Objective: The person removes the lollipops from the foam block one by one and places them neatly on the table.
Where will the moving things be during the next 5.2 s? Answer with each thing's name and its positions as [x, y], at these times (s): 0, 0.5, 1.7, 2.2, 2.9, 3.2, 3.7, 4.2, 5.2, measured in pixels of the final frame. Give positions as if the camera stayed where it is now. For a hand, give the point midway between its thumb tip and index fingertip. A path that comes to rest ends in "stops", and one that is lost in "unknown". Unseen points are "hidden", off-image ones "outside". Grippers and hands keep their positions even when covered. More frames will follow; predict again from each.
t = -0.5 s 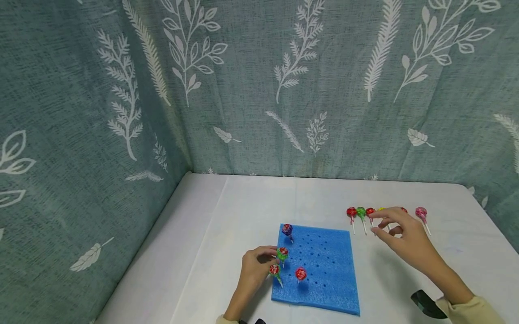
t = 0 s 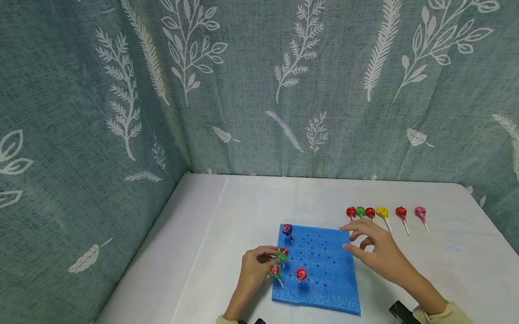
pink lollipop: [301, 274] [301, 274] [293, 278] [296, 269] [305, 257] [313, 250] [328, 243] [342, 239] [354, 240]
right hand: [335, 237] [305, 256] [283, 277] [287, 268] [295, 256] [304, 250] [319, 242] [333, 237] [344, 237]

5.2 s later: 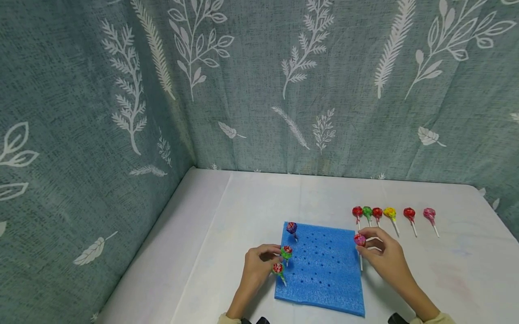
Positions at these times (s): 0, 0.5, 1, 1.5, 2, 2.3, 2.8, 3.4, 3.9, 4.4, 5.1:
pink lollipop: [360, 240] [362, 243] [363, 246] stops
right hand: [350, 238] [351, 239] [354, 244] [354, 247] [354, 247] [354, 247] [356, 247] [356, 244] [348, 236] [329, 234] [303, 230]

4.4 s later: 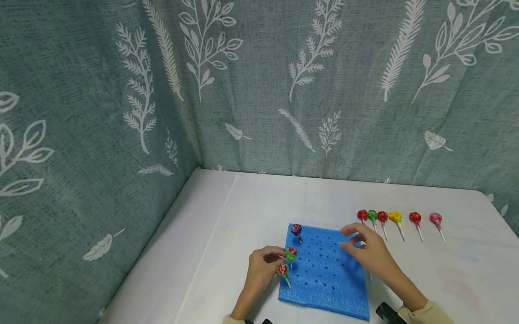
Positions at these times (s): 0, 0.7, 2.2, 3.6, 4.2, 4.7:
purple lollipop: [296, 230] [296, 230] [296, 229] [316, 227] [337, 228] [354, 231]
right hand: [334, 236] [308, 231] [286, 230] [305, 225] [326, 226] [343, 227]

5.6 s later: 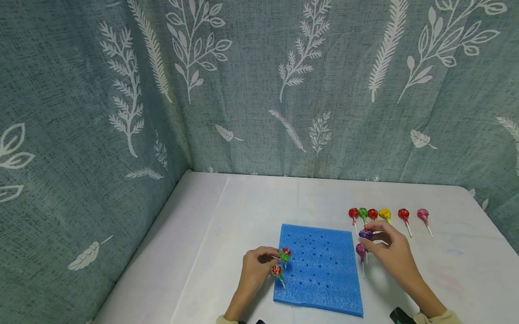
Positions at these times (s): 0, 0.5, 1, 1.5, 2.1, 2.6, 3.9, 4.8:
purple lollipop: [366, 235] [373, 241] [377, 244] stops
right hand: [354, 230] [361, 236] [364, 238] [365, 242] [366, 245] [366, 245] [366, 247] [367, 241]

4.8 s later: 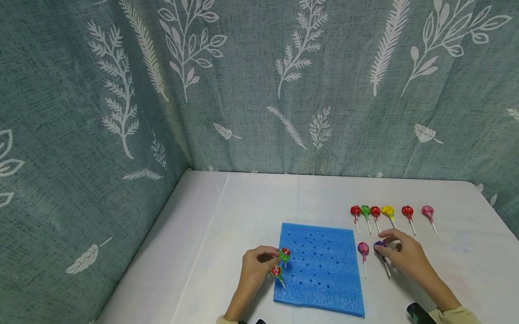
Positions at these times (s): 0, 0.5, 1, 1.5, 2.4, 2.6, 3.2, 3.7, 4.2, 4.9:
green and red lollipop: [285, 255] [285, 255] [285, 255] [285, 255] [285, 255] [285, 255] [284, 253] [284, 255] [284, 256] [294, 245]
right hand: [369, 240] [361, 237] [345, 236] [324, 240] [291, 248] [284, 249] [273, 254] [272, 256] [273, 257] [283, 244]

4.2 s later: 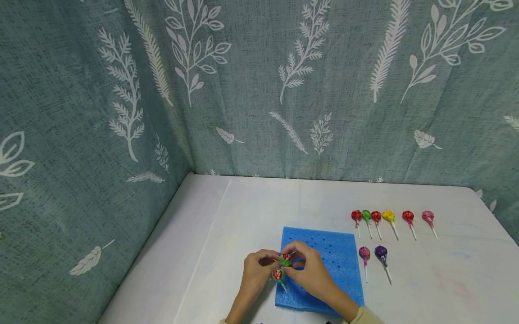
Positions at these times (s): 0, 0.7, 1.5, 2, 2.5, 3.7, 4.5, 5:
green and red lollipop: [285, 259] [296, 248] [326, 236] [344, 232] [359, 233] [390, 240] [396, 241] [399, 243]
right hand: [275, 260] [285, 247] [314, 234] [332, 229] [347, 229] [375, 233] [383, 235] [385, 238]

